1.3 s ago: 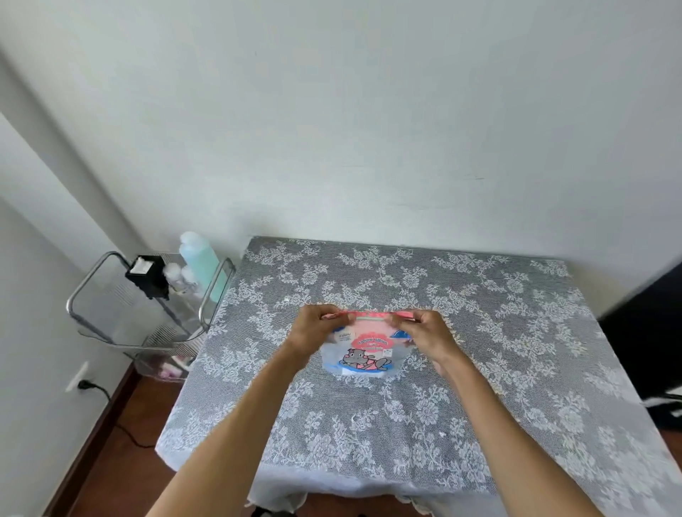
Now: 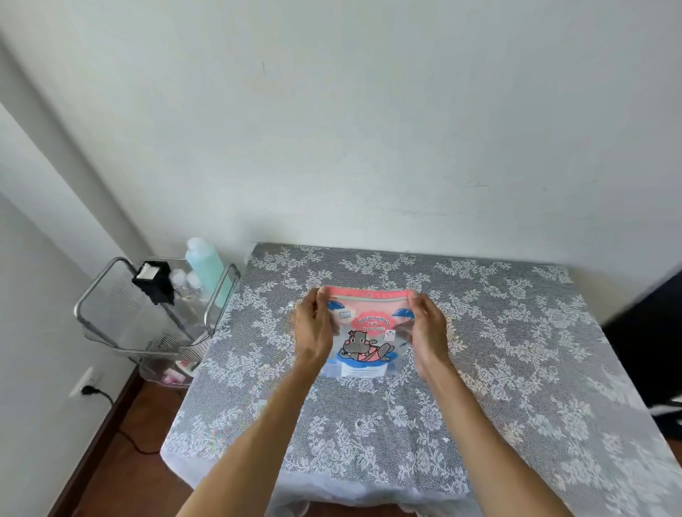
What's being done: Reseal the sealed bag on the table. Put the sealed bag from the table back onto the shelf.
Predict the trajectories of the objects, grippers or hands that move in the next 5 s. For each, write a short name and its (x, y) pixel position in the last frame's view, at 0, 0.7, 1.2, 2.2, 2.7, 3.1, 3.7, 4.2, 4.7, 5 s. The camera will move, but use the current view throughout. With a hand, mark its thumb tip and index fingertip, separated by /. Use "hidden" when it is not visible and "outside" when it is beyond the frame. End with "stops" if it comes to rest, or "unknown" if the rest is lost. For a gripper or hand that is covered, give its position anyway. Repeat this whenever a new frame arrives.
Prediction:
clear resealable bag with hippo print and pink top: (367, 337) (369, 408) (376, 395) (375, 394) (375, 395) (376, 394) (376, 392) (376, 387) (321, 310) (250, 290)
left hand: (323, 290)/(336, 299) (328, 352)/(335, 367) (363, 371)/(354, 347) (370, 381)/(361, 358) (372, 377)/(366, 353) (373, 377)/(365, 351) (331, 367)/(333, 382) (350, 373)/(354, 386) (287, 299)/(292, 313) (213, 280)/(219, 295)
right hand: (411, 297)/(400, 302) (404, 360)/(396, 367) (394, 365)/(407, 344) (377, 384)/(396, 356) (373, 386)/(387, 352) (373, 382)/(395, 349) (416, 373)/(423, 380) (409, 370)/(406, 384) (356, 292)/(354, 299) (283, 275)/(281, 282)

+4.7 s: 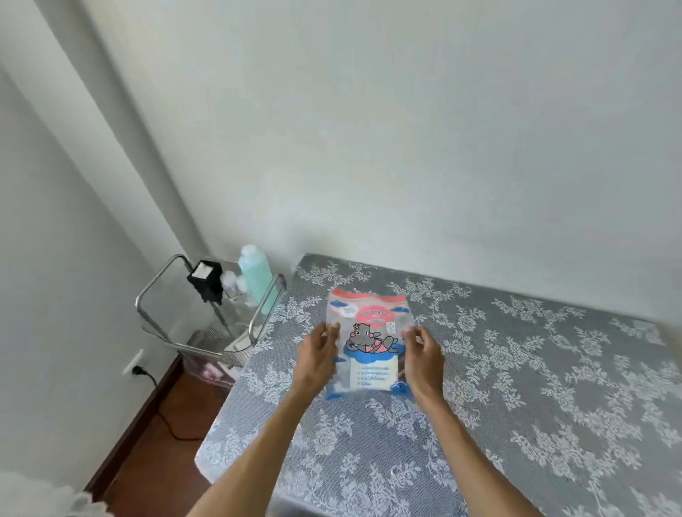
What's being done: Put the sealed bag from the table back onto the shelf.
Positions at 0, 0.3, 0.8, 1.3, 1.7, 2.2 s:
clear resealable bag with hippo print and pink top: (369, 343) (298, 311) (208, 301) (224, 320) (234, 330) (225, 327)
left hand: (335, 327)/(338, 342) (264, 297)/(268, 313) (176, 289)/(177, 300) (196, 320)/(199, 317) (212, 324)/(213, 322) (209, 319)/(209, 314)
right hand: (409, 329)/(405, 336) (334, 301)/(330, 307) (239, 295)/(237, 294) (246, 321)/(243, 319) (257, 329)/(254, 333) (238, 317)/(260, 309)

